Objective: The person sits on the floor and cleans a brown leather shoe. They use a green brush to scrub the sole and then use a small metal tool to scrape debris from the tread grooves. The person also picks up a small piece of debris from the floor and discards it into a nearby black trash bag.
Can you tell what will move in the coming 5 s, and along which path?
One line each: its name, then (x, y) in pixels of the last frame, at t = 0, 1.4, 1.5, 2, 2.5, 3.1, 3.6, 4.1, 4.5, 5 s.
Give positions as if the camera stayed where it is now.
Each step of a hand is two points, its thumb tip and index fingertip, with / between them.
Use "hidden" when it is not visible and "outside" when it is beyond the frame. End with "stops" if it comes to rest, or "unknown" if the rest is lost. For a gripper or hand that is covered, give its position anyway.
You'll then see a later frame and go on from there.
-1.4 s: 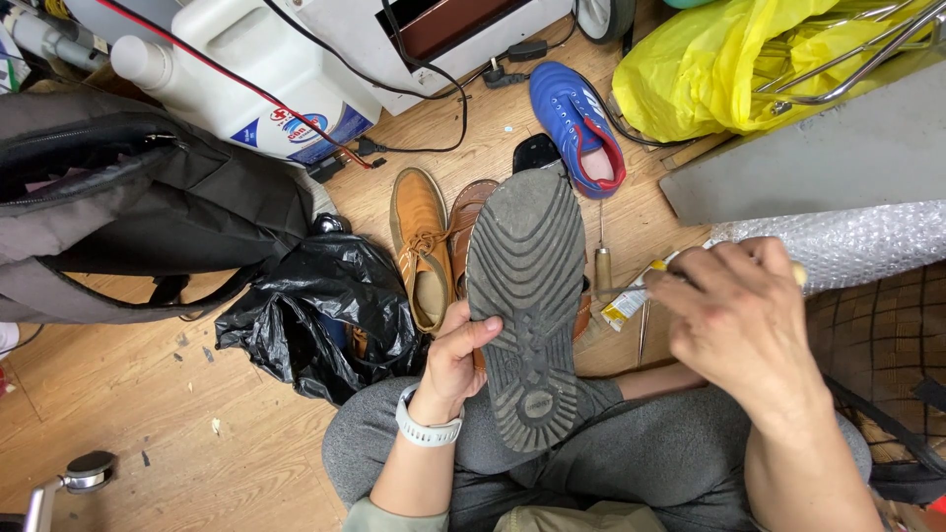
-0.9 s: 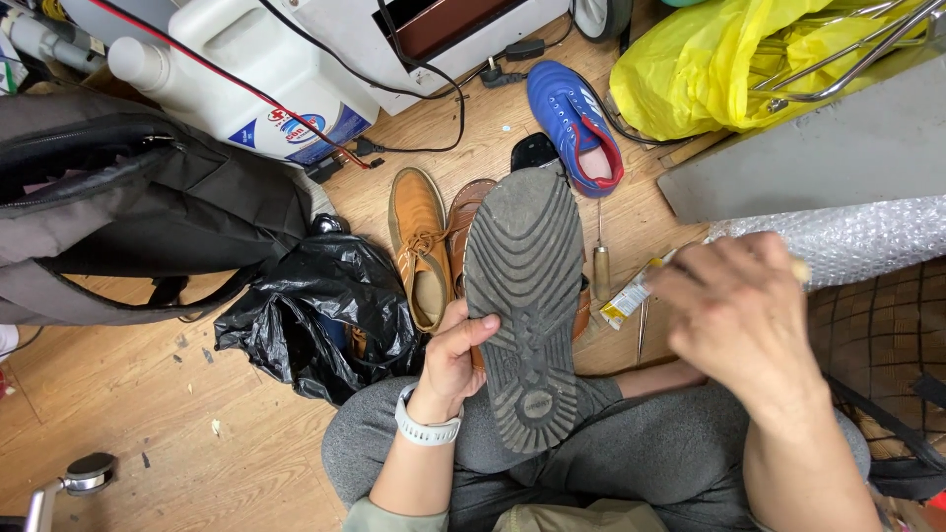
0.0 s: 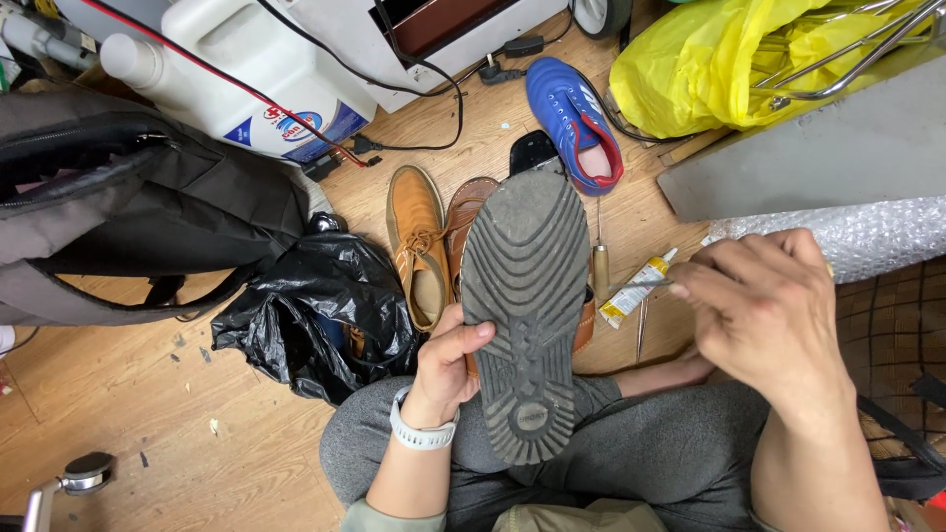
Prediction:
brown leather sandal with grey treaded sole: (526, 313) (530, 313) (529, 314) (531, 315) (530, 316) (533, 316) (533, 317) (532, 320) (515, 315) (509, 326)
metal scraping tool with wooden handle: (717, 276) (658, 311) (654, 312) (685, 301) (747, 269) (654, 312) (740, 271) (649, 314) (717, 273) (662, 293)
left hand: (482, 334)/(499, 305) (490, 334)/(501, 312) (489, 334)/(503, 314) (490, 334)/(501, 312) (489, 335)/(498, 313) (491, 338)/(503, 313) (487, 339)/(499, 314) (492, 339)/(503, 314) (474, 334)/(491, 306) (461, 338)/(483, 305)
right hand: (709, 283)/(674, 286) (652, 323)/(630, 320) (638, 337)/(624, 321) (673, 302)/(643, 299) (707, 280)/(688, 262) (645, 331)/(616, 316) (723, 276)/(685, 267) (643, 333)/(618, 327) (707, 276)/(687, 262) (654, 299)/(624, 276)

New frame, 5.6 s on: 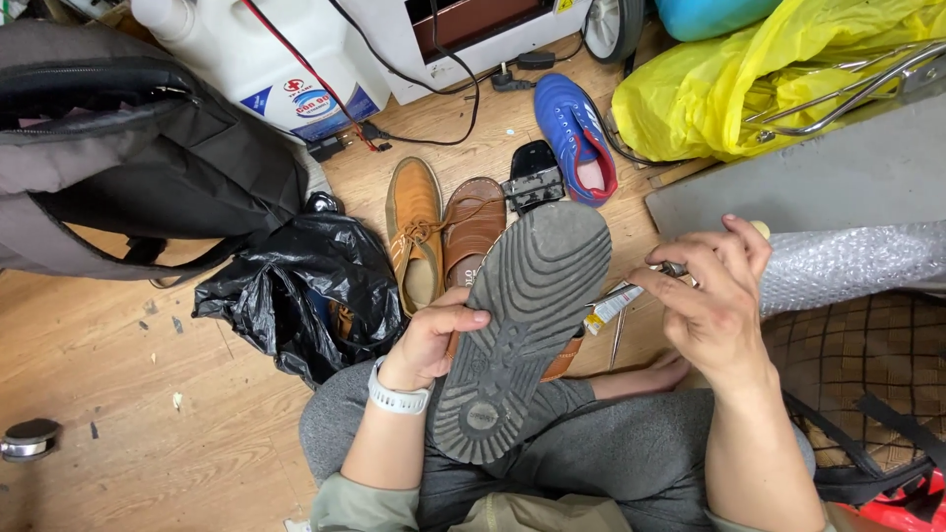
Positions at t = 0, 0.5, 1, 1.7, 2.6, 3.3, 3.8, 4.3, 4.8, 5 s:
brown leather sandal with grey treaded sole: (519, 331) (514, 331) (471, 301) (463, 284) (452, 288) (476, 295) (506, 307) (511, 311) stops
metal scraping tool with wooden handle: (674, 270) (666, 280) (664, 262) (583, 268) stops
small piece of reddish-brown sandpaper: hidden hidden hidden hidden hidden (597, 268) (540, 311) (548, 311) (528, 330) (536, 331)
left hand: (477, 328)/(489, 307) (476, 319)/(489, 301) (429, 300)/(445, 269) (426, 291)/(436, 261) (419, 293)/(431, 262) (441, 295)/(454, 265) (482, 307)/(484, 281) (490, 308)/(490, 284) (499, 308)/(497, 288) (500, 307)/(496, 287)
right hand: (678, 275)/(631, 280) (639, 278)/(617, 292) (652, 266)/(636, 265) (557, 284)/(561, 282) (520, 253)/(537, 250) (599, 272)/(601, 257) (557, 305)/(550, 307) (566, 300)/(547, 310) (537, 317)/(523, 321) (544, 323)/(532, 326)

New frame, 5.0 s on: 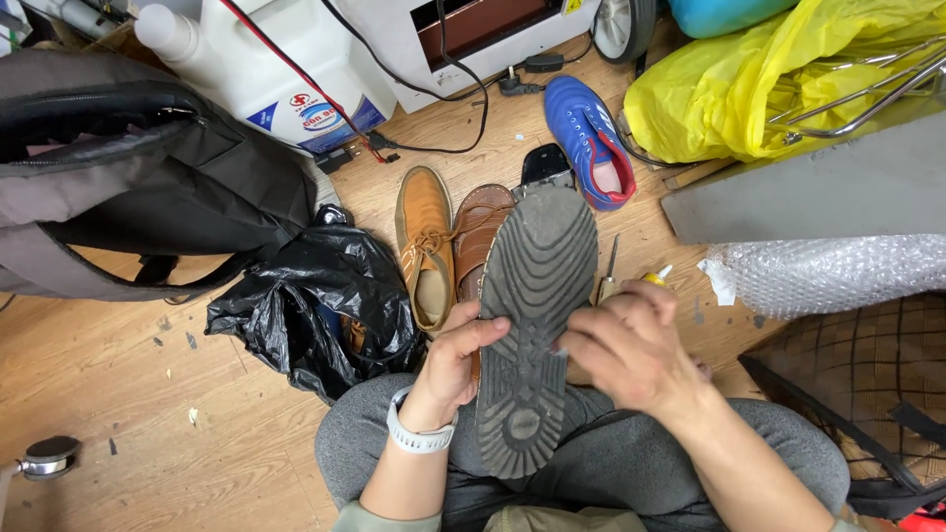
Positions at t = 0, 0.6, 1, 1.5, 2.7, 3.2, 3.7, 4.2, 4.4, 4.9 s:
small piece of reddish-brown sandpaper: (559, 347) (585, 337) (604, 329) (544, 359) (593, 324) (550, 358) (553, 348) (595, 322) (612, 313) (606, 317)
left hand: (519, 320)/(514, 298) (520, 323)/(518, 302) (496, 327)/(500, 299) (508, 324)/(508, 298) (506, 327)/(512, 298) (502, 331)/(514, 303) (520, 329)/(520, 302) (532, 328)/(529, 302) (520, 326)/(518, 298) (514, 324)/(515, 300)
right hand: (567, 339)/(553, 341) (595, 314)/(585, 315) (641, 310)/(604, 318) (558, 372)/(544, 354) (599, 317)/(592, 309) (560, 358)/(549, 358) (554, 343)/(545, 337) (566, 334)/(554, 329) (621, 296)/(608, 297) (572, 322)/(562, 317)

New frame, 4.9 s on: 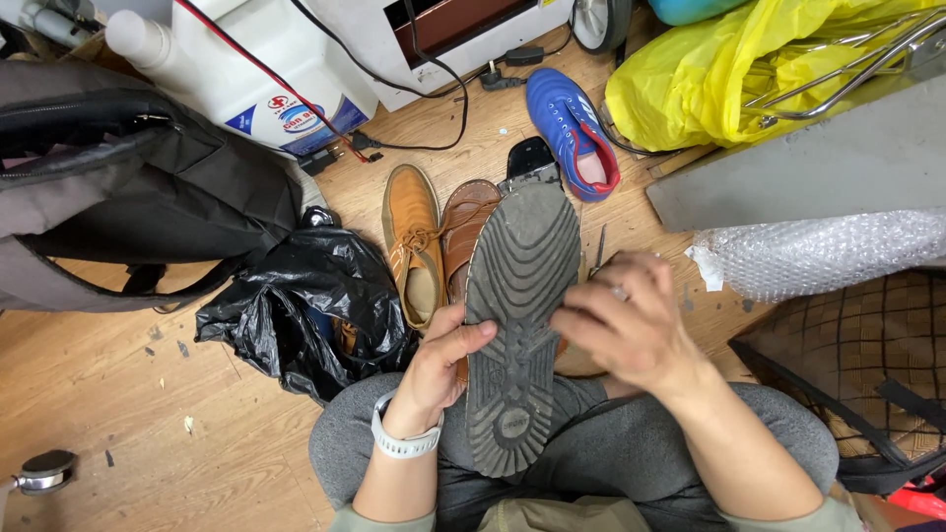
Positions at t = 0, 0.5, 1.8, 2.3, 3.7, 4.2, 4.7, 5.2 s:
brown leather sandal with grey treaded sole: (519, 327) (518, 326) (521, 333) (521, 336) (528, 350) stops
left hand: (501, 320)/(501, 295) (509, 327)/(507, 296) (526, 330)/(520, 297) (531, 334)/(524, 301) (520, 343)/(526, 315) (525, 344)/(528, 314) (518, 346)/(522, 316) (532, 346)/(532, 309)
right hand: (556, 315)/(546, 311) (583, 293)/(575, 294) (578, 304)/(566, 297) (578, 301)/(566, 292) (608, 284)/(594, 298) (607, 283)/(594, 291) (590, 313)/(580, 311) (606, 325)/(590, 309)

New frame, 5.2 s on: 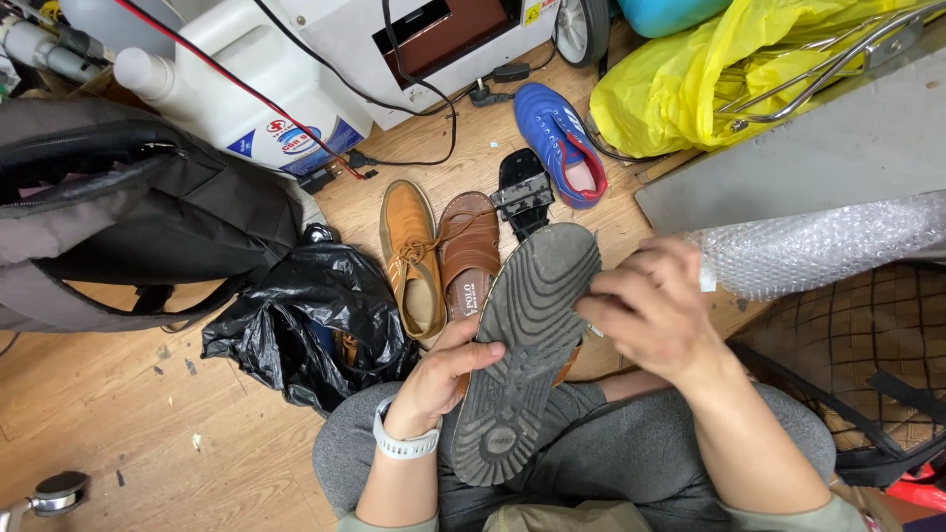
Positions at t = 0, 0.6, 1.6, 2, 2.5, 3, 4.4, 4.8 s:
small piece of reddish-brown sandpaper: (588, 322) (592, 322) hidden hidden (640, 278) (621, 287) hidden hidden
left hand: (524, 350)/(524, 315) (526, 353)/(528, 320) (525, 355)/(532, 325) (541, 354)/(536, 320) (508, 371)/(519, 333) (524, 363)/(532, 328) (504, 356)/(531, 334) (499, 361)/(528, 332)
right hand: (591, 325)/(577, 311) (587, 309)/(577, 306) (639, 249)/(629, 267) (640, 252)/(613, 270) (666, 269)/(636, 284) (643, 277)/(617, 285) (601, 280)/(598, 280) (635, 257)/(630, 251)

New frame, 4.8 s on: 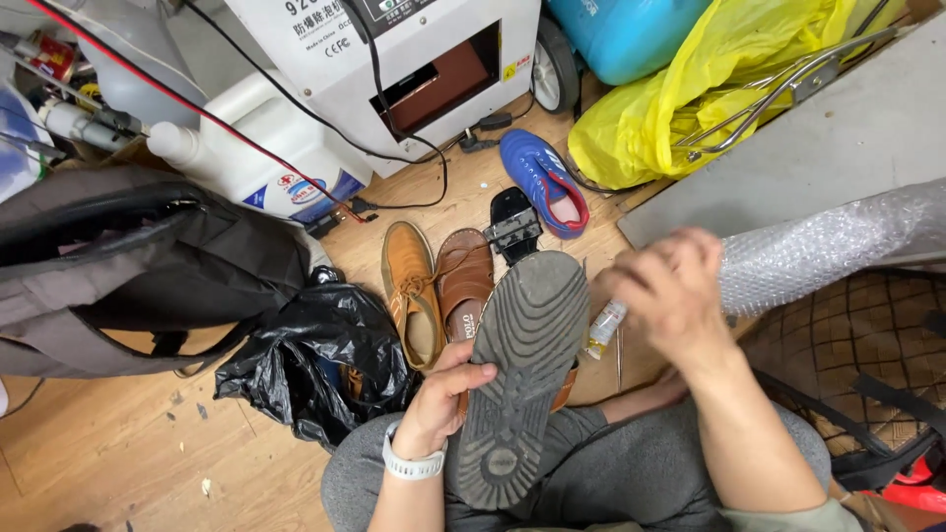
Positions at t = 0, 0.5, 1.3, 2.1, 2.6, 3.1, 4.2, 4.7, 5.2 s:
brown leather sandal with grey treaded sole: (520, 377) (524, 369) (523, 376) (524, 379) (532, 382) (538, 386) (573, 381) (559, 379) (537, 389)
small piece of reddish-brown sandpaper: hidden hidden hidden hidden hidden (605, 269) (605, 273) (552, 282) (507, 308)
left hand: (486, 377)/(512, 349) (493, 370)/(518, 341) (492, 377)/(520, 347) (497, 388)/(519, 370) (519, 382)/(525, 318) (512, 388)/(528, 322) (548, 395)/(556, 336) (529, 392)/(551, 345) (472, 348)/(522, 323)
right hand: (601, 273)/(597, 268) (594, 320)/(588, 288) (579, 307)/(576, 307) (576, 312)/(570, 312) (576, 307)/(561, 318) (622, 248)/(604, 249) (606, 267)/(608, 262) (552, 290)/(550, 283) (525, 332)/(508, 314)

